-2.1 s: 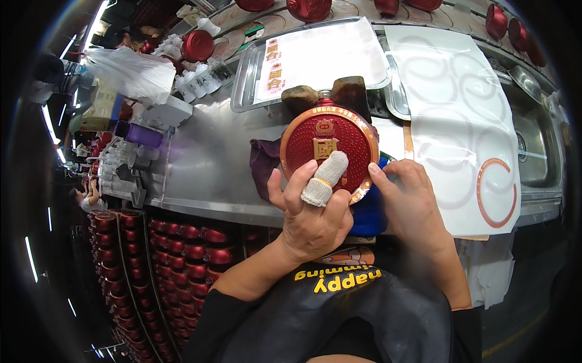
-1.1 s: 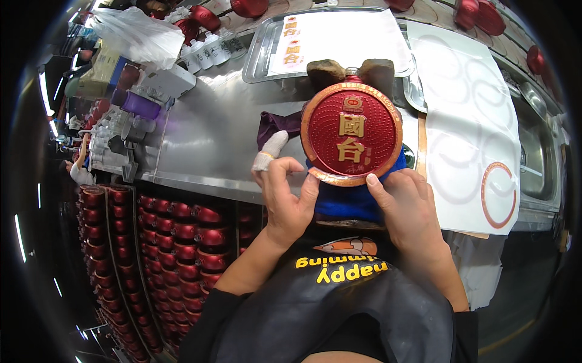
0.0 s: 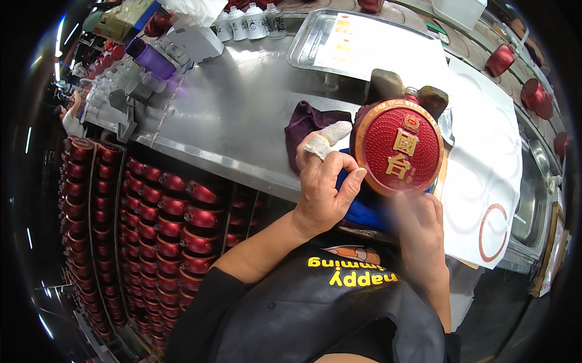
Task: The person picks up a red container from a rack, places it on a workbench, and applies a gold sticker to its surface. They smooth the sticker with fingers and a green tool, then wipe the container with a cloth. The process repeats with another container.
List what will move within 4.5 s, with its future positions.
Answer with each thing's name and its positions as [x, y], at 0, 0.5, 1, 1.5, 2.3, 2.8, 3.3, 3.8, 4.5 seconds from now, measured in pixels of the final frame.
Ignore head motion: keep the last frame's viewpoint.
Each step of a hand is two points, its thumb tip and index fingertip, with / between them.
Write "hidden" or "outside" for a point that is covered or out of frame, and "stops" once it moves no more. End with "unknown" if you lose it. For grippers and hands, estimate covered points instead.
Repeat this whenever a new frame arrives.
gold ring sticker: [406, 103] [404, 103] [401, 102] [401, 102] [418, 107] stops
left hand: [361, 170]/[350, 166] [358, 157]/[346, 142] [381, 182]/[348, 130] [390, 195]/[351, 130] [368, 171]/[346, 120] [375, 186]/[345, 124] [352, 150]/[352, 120] [365, 175]/[346, 119] [424, 167]/[436, 122]
right hand: [410, 224]/[396, 192] [412, 225]/[396, 192] [413, 226]/[396, 192] [413, 225]/[396, 192] [411, 225]/[405, 192] [405, 222]/[413, 189] [411, 210]/[430, 176] [415, 210]/[431, 177] [410, 217]/[428, 181]

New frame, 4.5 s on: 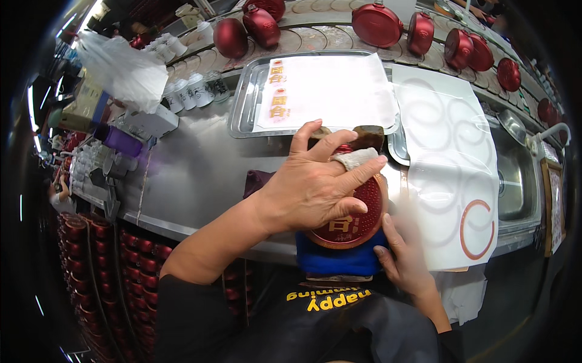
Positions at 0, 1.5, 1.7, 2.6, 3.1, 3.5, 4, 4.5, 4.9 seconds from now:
green scraper: hidden [402, 174] [410, 188] [398, 214] [402, 212] [402, 210] [402, 210] [405, 210] [407, 209]
purple cloth: [257, 182] [257, 182] [257, 182] [257, 182] [257, 182] [274, 182] [264, 208] stops
left hand: [367, 214]/[375, 159] [342, 206]/[352, 157] [336, 207]/[343, 155] [347, 283]/[343, 244] [331, 232]/[288, 187] [267, 194]/[261, 179] [302, 212]/[294, 183] [318, 229]/[297, 182] [315, 230]/[298, 183]
right hand: [379, 248]/[384, 214] [399, 176]/[401, 164] [404, 192]/[407, 176] [389, 215]/[398, 207] [392, 215]/[399, 207] [393, 215]/[401, 204] [393, 214]/[402, 201] [398, 214]/[405, 202] [401, 213]/[407, 202]

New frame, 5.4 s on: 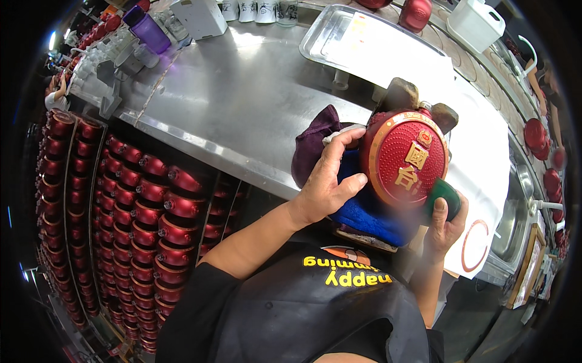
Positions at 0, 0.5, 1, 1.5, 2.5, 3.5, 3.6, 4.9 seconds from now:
left hand: [364, 180]/[361, 131] [365, 181]/[362, 131] [366, 178]/[363, 132] [370, 180]/[362, 131] [370, 182]/[364, 166] [385, 198]/[358, 132] [385, 198]/[358, 133] [413, 176]/[417, 122]
right hand: [438, 200]/[446, 190] [439, 200]/[447, 190] [439, 200]/[446, 190] [439, 200]/[446, 192] [439, 201]/[446, 191] [441, 201]/[449, 190] [441, 201]/[449, 190] [427, 204]/[434, 196]

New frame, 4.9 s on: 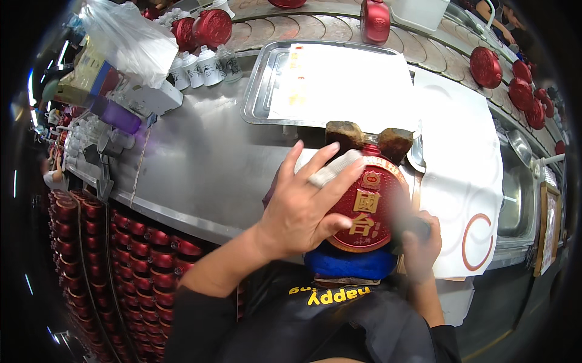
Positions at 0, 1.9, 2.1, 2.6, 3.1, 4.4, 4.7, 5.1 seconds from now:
green scraper: [415, 227] [434, 221] [443, 229] [412, 217] [409, 218] [409, 215] [409, 216] [454, 215]
purple cloth: [271, 193] hidden [402, 219] [332, 234] [378, 232] [281, 201] stops
left hand: [361, 227]/[363, 162] [407, 210]/[408, 207] [385, 259]/[388, 256] [327, 243]/[343, 238] [363, 230]/[379, 217] [346, 274]/[335, 229] [337, 233]/[314, 167] [372, 172]/[351, 134]
right hand: [402, 231]/[411, 218] [433, 224]/[432, 215] [444, 229]/[442, 218] [409, 220]/[410, 210] [404, 218]/[407, 209] [406, 217]/[408, 206] [405, 218]/[406, 210] [452, 215]/[458, 190]

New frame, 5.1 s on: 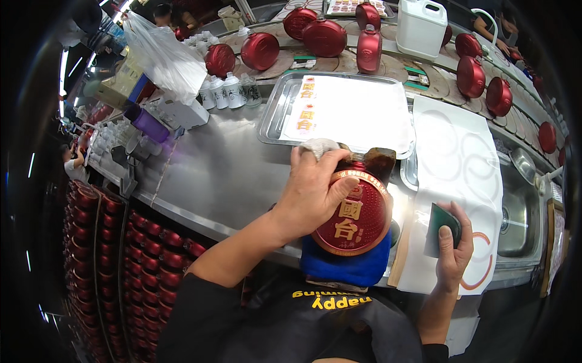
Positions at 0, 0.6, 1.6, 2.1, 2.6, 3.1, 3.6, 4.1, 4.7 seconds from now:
round red bottle with gold characters: [350, 211] [351, 228] [199, 123] [211, 112] [219, 109] [215, 110] [203, 114] stops
gold ring sticker: [357, 174] hidden [197, 100] [208, 100] [212, 95] [215, 90] [213, 92] stops
plain round red bottle: [470, 77] [470, 77] [512, 134] [520, 151] [501, 144] [502, 157] [445, 192] [321, 231] [359, 217]
left hand: [355, 182]/[343, 152] [373, 193]/[363, 175] [186, 99]/[183, 102] [202, 91]/[199, 88] [210, 84]/[209, 80] [202, 89]/[202, 86] [225, 104]/[214, 94] [352, 227]/[332, 174] [367, 268]/[334, 192]
right hand: [441, 228]/[446, 204] [444, 70]/[442, 60] unknown

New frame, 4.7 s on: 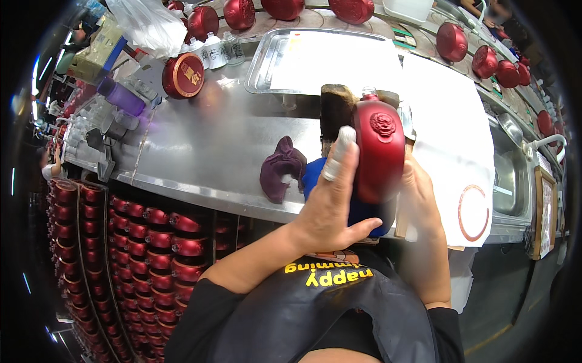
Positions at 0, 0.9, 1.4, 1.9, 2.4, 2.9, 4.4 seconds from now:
plain round red bottle: [378, 150] [354, 155] stops
gold character sticker: [296, 40] [305, 39] [312, 43] [323, 33] [414, 45] [432, 113] [360, 148]
left hand: [381, 214]/[347, 127] [350, 200]/[341, 149] [349, 202]/[345, 150] [316, 74]/[301, 52] [412, 59]/[404, 52] [339, 150]/[315, 116] [362, 178]/[318, 119]
right hand: [397, 161]/[385, 141] [307, 35]/[311, 28] [316, 32]/[318, 31] [342, 28]/[343, 25] [412, 61]/[415, 54] [431, 101]/[434, 101] [373, 137]/[381, 132]

